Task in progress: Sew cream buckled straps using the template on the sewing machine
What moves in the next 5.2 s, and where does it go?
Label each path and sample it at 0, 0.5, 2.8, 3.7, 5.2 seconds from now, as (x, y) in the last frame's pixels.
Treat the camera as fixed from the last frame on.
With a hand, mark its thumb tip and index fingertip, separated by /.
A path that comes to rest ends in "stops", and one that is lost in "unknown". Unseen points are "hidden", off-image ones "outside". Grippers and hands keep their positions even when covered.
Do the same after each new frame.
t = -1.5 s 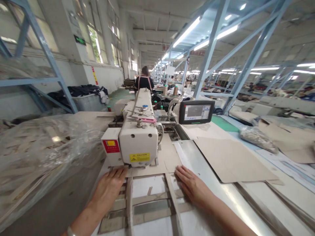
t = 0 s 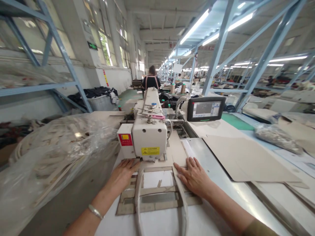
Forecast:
beige bag panel with handle: (166, 157) (165, 158) (164, 158) (169, 153) (169, 150)
cream strap with gold buckle: hidden hidden (119, 202) (162, 197) (161, 197)
left hand: (125, 171)/(140, 163) (130, 177)/(135, 167) (146, 224)/(152, 223) (155, 176)/(162, 167) (154, 175)/(161, 167)
right hand: (180, 174)/(175, 162) (178, 174)/(176, 165) (178, 176)/(174, 170) (167, 172)/(159, 167) (162, 164)/(157, 161)

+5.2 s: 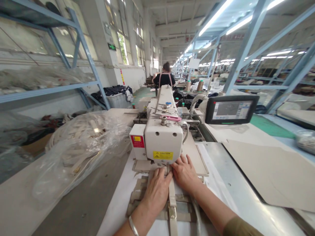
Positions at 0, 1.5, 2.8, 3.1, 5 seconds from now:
beige bag panel with handle: (182, 154) (181, 156) (177, 164) (180, 158) hidden
beige bag panel with handle: (272, 172) (272, 172) (272, 172) (272, 172) (185, 163)
cream strap with gold buckle: (172, 205) (171, 208) (167, 201) (172, 191) hidden
left hand: (165, 179)/(173, 171) (159, 186)/(169, 173) (154, 184)/(166, 175) (160, 176)/(170, 171) (150, 192)/(164, 179)
right hand: (174, 168)/(168, 164) (174, 178)/(167, 170) (196, 209)/(183, 184) (195, 196)/(187, 187) (171, 192)/(161, 178)

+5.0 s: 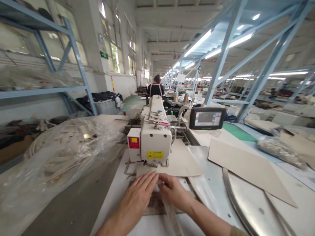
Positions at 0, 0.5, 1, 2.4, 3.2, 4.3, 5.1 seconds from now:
left hand: (142, 191)/(155, 178) (141, 176)/(149, 171) (141, 173)/(152, 169) (147, 182)/(150, 171) (140, 187)/(145, 176) (133, 191)/(143, 175) (122, 186)/(128, 180)
right hand: (162, 189)/(153, 178) (185, 186)/(180, 175) (184, 179)/(183, 168) (184, 179)/(179, 169) (178, 180)/(174, 171) (188, 186)/(184, 175) unknown

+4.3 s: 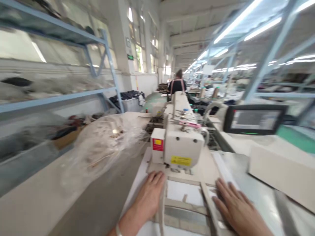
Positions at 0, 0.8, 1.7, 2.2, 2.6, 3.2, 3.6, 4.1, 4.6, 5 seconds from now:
beige bag panel with handle: (197, 170) hidden (200, 168) (196, 170) (200, 167) (201, 162) (201, 162) (199, 163) (197, 166) (193, 172)
cream strap with gold buckle: hidden hidden (116, 205) (186, 229) (186, 216) (190, 217) (192, 217) (188, 215) (185, 217) (181, 216)
left hand: (157, 192)/(166, 177) (146, 184)/(151, 179) (112, 186)/(115, 187) (185, 194)/(195, 187) (186, 183)/(190, 185) (186, 184)/(191, 182) (184, 185)/(190, 180) (182, 186)/(190, 179) (179, 189)/(187, 182) (175, 193)/(184, 184)

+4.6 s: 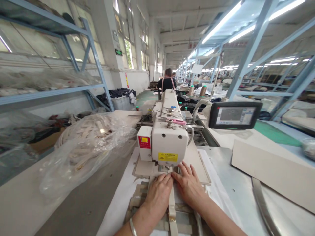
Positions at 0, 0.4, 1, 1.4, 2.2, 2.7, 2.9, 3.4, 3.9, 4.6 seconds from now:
beige bag panel with handle: (185, 161) (181, 166) (182, 168) (182, 168) (186, 164) (185, 163) (186, 163) (188, 161) hidden hidden
beige bag panel with handle: (276, 172) (276, 172) (276, 172) (276, 172) (276, 172) (281, 174) (286, 175) (284, 171) (290, 179) (248, 171)
cream strap with gold buckle: (172, 210) (168, 210) (169, 208) (169, 210) (165, 201) (183, 206) (184, 209) (186, 206) hidden hidden
left hand: (167, 184)/(175, 177) (163, 189)/(172, 179) (166, 189)/(173, 182) (166, 189)/(173, 184) (163, 184)/(173, 179) (178, 178)/(182, 177) (181, 177)/(182, 177) (182, 176)/(183, 177) unknown
right hand: (178, 181)/(171, 174) (191, 197)/(181, 181) (218, 213)/(207, 197) (230, 223)/(218, 203) (274, 199)/(263, 187) (291, 197)/(277, 183) (295, 194)/(283, 193) (311, 196)/(301, 187) (307, 203)/(297, 200) (248, 193)/(236, 180)

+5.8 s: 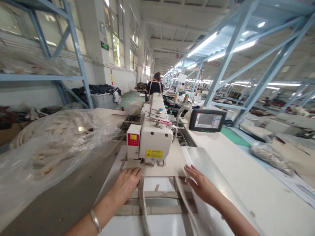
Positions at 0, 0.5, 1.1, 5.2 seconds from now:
left hand: (133, 178)/(141, 174) (131, 169)/(139, 165) (129, 172)/(141, 167) (103, 173)/(108, 173)
right hand: (189, 180)/(183, 170) (183, 169)/(179, 161) (184, 180)/(181, 171) (185, 185)/(180, 181)

